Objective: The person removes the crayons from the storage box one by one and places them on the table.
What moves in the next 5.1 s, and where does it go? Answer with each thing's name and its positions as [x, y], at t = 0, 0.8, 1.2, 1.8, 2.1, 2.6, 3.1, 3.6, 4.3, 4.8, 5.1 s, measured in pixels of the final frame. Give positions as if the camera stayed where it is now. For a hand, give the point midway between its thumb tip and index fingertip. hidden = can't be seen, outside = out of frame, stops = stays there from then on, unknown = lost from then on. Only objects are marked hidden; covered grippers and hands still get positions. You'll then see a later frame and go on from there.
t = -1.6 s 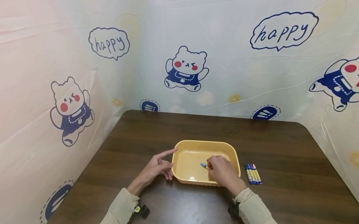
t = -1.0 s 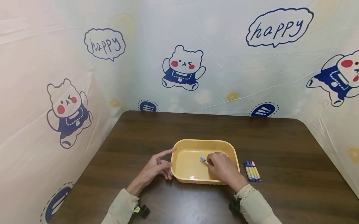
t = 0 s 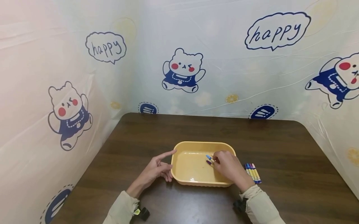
light blue crayon: [211, 159] [213, 158] [215, 159] [217, 161] [220, 163] [229, 163] [246, 161] [255, 165] [258, 171] stops
right hand: [209, 163] [210, 162] [212, 163] [216, 165] [218, 166] [227, 166] [242, 164] [252, 168] [255, 173] stops

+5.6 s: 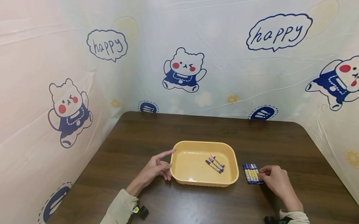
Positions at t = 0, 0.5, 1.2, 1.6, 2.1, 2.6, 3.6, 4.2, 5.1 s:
right hand: [255, 174] [255, 169] [243, 160] [233, 157] [219, 156] [207, 164] [208, 169] [209, 169] [211, 165]

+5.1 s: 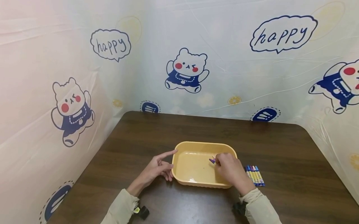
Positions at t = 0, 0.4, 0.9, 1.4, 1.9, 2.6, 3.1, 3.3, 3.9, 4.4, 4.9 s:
dark purple crayon: [214, 162] [217, 160] [223, 157] [230, 158] [240, 159] [261, 167] [263, 170] [263, 173] [263, 175] stops
right hand: [213, 166] [214, 164] [219, 160] [227, 161] [236, 161] [256, 167] [258, 171] [259, 173] [258, 175] [260, 175] [254, 169]

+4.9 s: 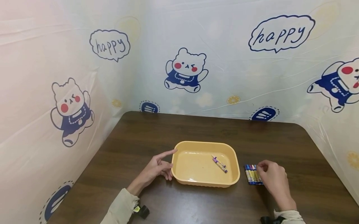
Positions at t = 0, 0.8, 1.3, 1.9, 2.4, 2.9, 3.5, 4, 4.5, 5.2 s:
light purple crayon: [220, 165] [220, 165] [220, 165] [216, 165] [213, 166] [212, 167] [212, 166] [214, 164] [218, 160] [226, 156]
right hand: [253, 168] [225, 157] [211, 161] [215, 168] [211, 167] [211, 170] [211, 169] [213, 167] [214, 163] [223, 159]

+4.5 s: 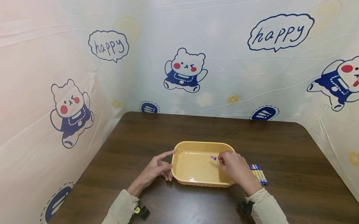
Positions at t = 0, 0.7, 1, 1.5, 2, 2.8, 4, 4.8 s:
light purple crayon: [218, 160] [225, 156] [236, 157] [262, 162] [265, 174] hidden [267, 176] [267, 176]
right hand: [214, 163] [223, 159] [232, 160] [258, 166] [262, 175] [240, 158] [214, 164] [213, 165]

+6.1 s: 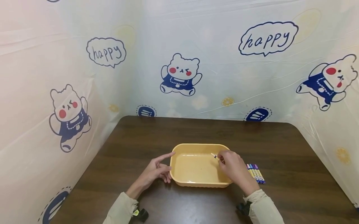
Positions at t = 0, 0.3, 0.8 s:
white crayon: [218, 158] [225, 157] [253, 159]
right hand: [214, 161] [222, 159] [248, 162]

